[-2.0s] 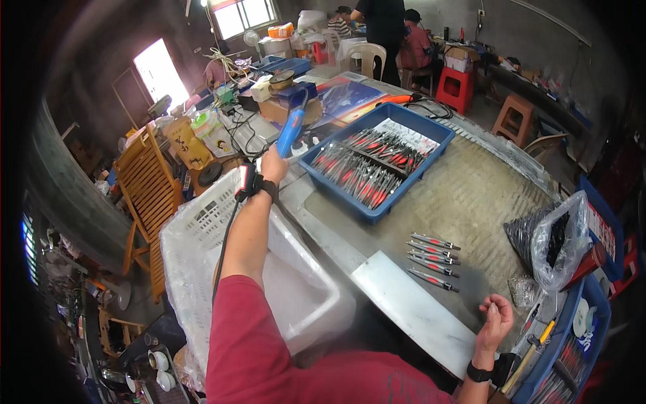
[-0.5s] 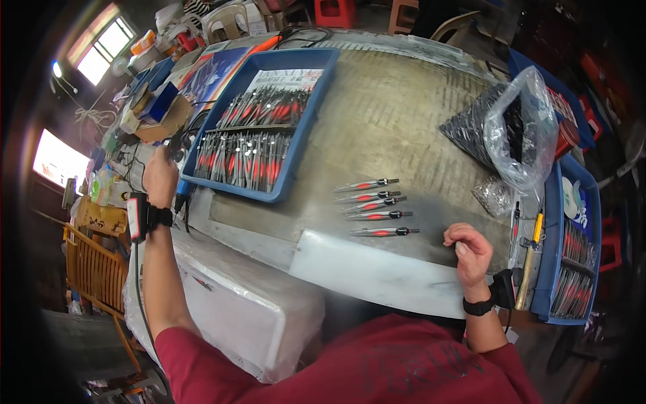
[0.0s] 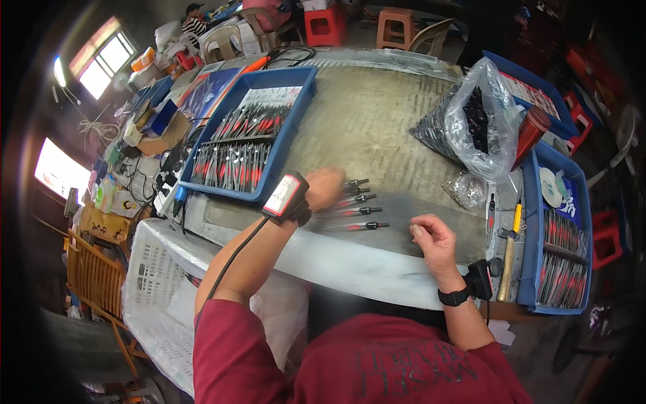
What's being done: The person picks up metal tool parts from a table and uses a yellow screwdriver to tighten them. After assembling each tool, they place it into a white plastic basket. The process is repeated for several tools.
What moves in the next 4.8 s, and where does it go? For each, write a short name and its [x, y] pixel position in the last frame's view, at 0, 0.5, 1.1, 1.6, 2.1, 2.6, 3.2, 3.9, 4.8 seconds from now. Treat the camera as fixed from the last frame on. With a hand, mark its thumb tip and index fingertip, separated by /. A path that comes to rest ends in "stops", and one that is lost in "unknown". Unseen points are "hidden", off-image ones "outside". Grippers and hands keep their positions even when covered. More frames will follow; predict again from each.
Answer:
metal compass with red grip: [351, 183] [411, 198] [416, 232] [410, 236] [409, 237] [407, 248] [424, 226] [425, 233] [437, 237]
metal compass with red grip: [352, 192] [352, 192] [352, 192] [352, 192] [352, 192] [352, 192] [349, 194] [356, 179] [414, 228]
left hand: [337, 188]/[337, 182] [412, 196]/[410, 200] [414, 239]/[404, 250] [407, 245]/[395, 254] [406, 245]/[392, 254] [406, 257]/[418, 250] [345, 191]/[343, 186] [354, 187]/[353, 181] [410, 232]/[393, 243]
right hand: [414, 229]/[412, 222] [409, 229]/[405, 222] [414, 255]/[411, 255] [413, 258]/[415, 258] [421, 252]/[424, 254] [412, 264]/[408, 267] [421, 237]/[421, 242] [425, 232]/[428, 234] [418, 248]/[415, 248]

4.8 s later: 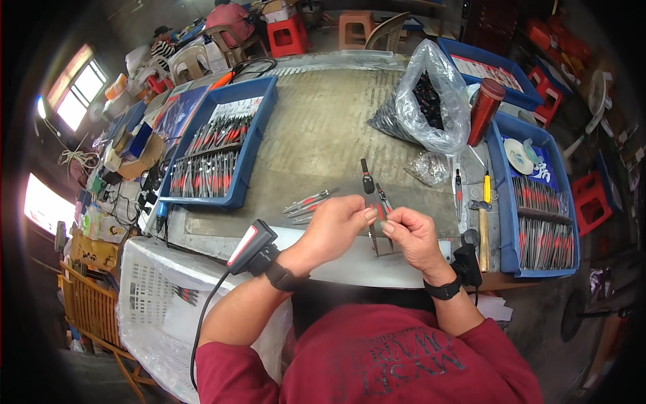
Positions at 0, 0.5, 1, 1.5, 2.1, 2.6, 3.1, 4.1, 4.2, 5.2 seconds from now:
metal compass with red grip: [373, 205] [379, 202] [369, 213] [388, 200] [400, 202] stops
metal compass with red grip: [308, 201] [308, 201] [308, 201] [308, 201] [315, 195] [375, 195] [395, 198] [412, 209] [412, 209] [322, 183]
left hand: [372, 212]/[358, 225] [377, 214]/[373, 220] [372, 224]/[382, 222] [360, 198]/[365, 198] [310, 197]/[309, 193] [369, 191]/[369, 196] [390, 207]/[380, 222] [397, 218]/[408, 218] [398, 218]/[406, 218] [323, 187]/[319, 182]
right hand: [383, 225]/[381, 227] [397, 222]/[396, 226] [379, 236]/[372, 236] [389, 220]/[387, 225] [406, 213]/[413, 216] [376, 221]/[375, 220] [394, 225]/[396, 232] [403, 235]/[397, 237] [402, 235]/[395, 236] [404, 217]/[398, 222]

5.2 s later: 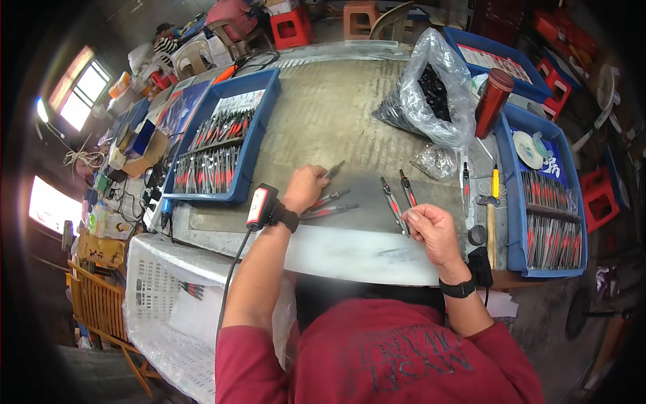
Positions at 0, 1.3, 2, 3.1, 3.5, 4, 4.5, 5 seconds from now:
metal compass with red grip: [325, 177] [337, 175] stops
left hand: [327, 180]/[323, 175] [342, 173]/[335, 172] stops
right hand: [409, 213]/[403, 218] [432, 192]/[427, 197] stops

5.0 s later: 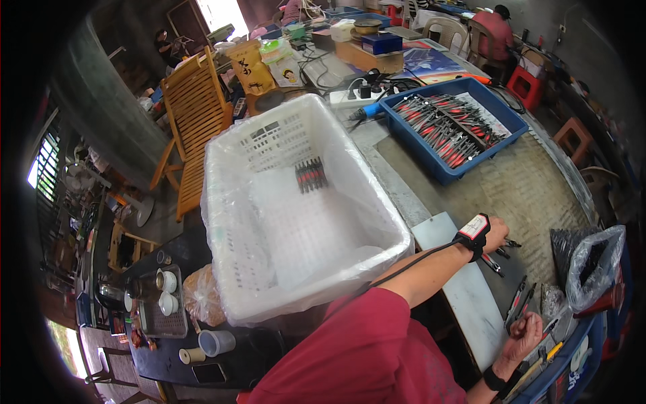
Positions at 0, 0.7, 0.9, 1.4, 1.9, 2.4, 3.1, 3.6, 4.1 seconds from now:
metal compass with red grip: [491, 263] [491, 263] [491, 263] [491, 263] [491, 263] [511, 267] [518, 293] [522, 296] [516, 298]
left hand: [504, 244]/[500, 237] [498, 242]/[497, 237] [498, 241]/[497, 237] [498, 239]/[496, 235] [485, 248]/[486, 243] [501, 271]/[498, 267] [511, 302]/[499, 304] [518, 304]/[514, 300] [513, 305]/[510, 305]
right hand: [535, 316]/[528, 316] [528, 319]/[522, 319] [527, 319]/[521, 317] [526, 319]/[520, 319] [526, 317]/[518, 316] [510, 310]/[506, 307] [508, 315]/[506, 321] [512, 320]/[506, 321] [503, 315]/[494, 319]

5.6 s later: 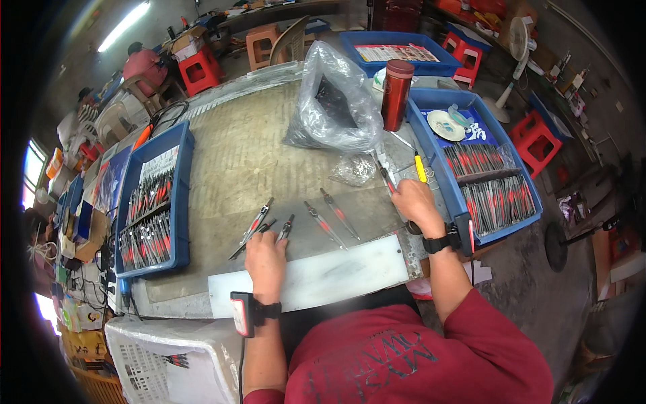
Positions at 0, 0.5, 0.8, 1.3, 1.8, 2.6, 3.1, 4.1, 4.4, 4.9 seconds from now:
metal compass with red grip: [284, 233] [280, 241] [280, 241] [280, 241] [280, 241] [280, 241] [280, 241] [285, 230] [279, 234] [285, 249]
metal compass with red grip: [390, 184] [334, 220] [333, 226] [325, 230] [330, 232] [395, 186] stops
yellow screwdriver: [419, 166] [419, 166] [419, 166] [419, 166] [419, 166] [419, 166] [417, 161] [417, 150] [362, 213] [323, 258]
left hand: [279, 240]/[272, 233] [346, 228]/[344, 242] [339, 236]/[335, 252] [333, 245]/[345, 231] [338, 243]/[346, 237] [338, 241]/[345, 237] [305, 246]/[309, 241] [283, 235]/[279, 230] [280, 238]/[283, 232] [289, 253]/[287, 242]
right hand: [398, 193]/[401, 195] [350, 239]/[349, 240] [354, 240]/[359, 238] [355, 245]/[355, 244] [345, 253]/[339, 253] [396, 191]/[402, 197] [418, 168]/[421, 169] [418, 157]/[418, 145] [371, 218]/[366, 201] [336, 261]/[330, 250]

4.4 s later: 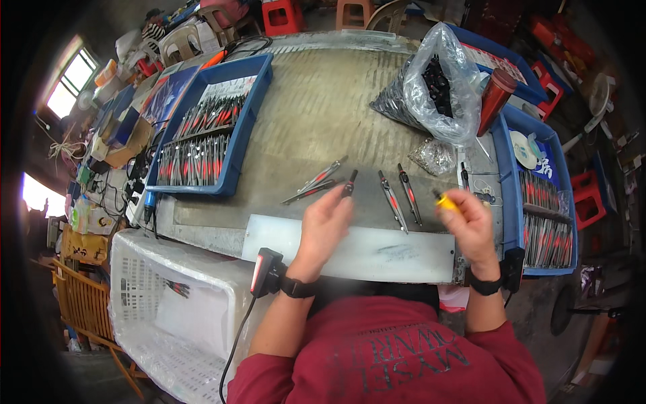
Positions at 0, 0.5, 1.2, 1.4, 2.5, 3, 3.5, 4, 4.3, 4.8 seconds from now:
metal compass with red grip: [345, 194] [349, 212] [349, 213] [351, 214] [349, 212] [351, 210] [353, 211] [351, 206] [356, 209] [356, 208]
yellow screwdriver: [445, 203] [396, 234] [399, 238] [399, 239] [395, 240] [392, 233] [395, 233] [404, 234] [404, 233] [396, 230]
left hand: [348, 199]/[350, 193] [353, 217]/[353, 205] [357, 219]/[353, 208] [358, 221]/[353, 209] [349, 214]/[349, 203] [350, 214]/[351, 203] [353, 215]/[353, 204] [355, 210]/[352, 197] [361, 214]/[357, 200] [352, 216]/[353, 201]
right hand: [446, 210]/[445, 193] [399, 241]/[398, 228] [397, 246]/[398, 232] [397, 248]/[398, 233] [394, 234]/[386, 242] [387, 241]/[391, 235] [389, 237]/[385, 235] [395, 237]/[398, 229] [397, 237]/[397, 233] [390, 235]/[384, 238]

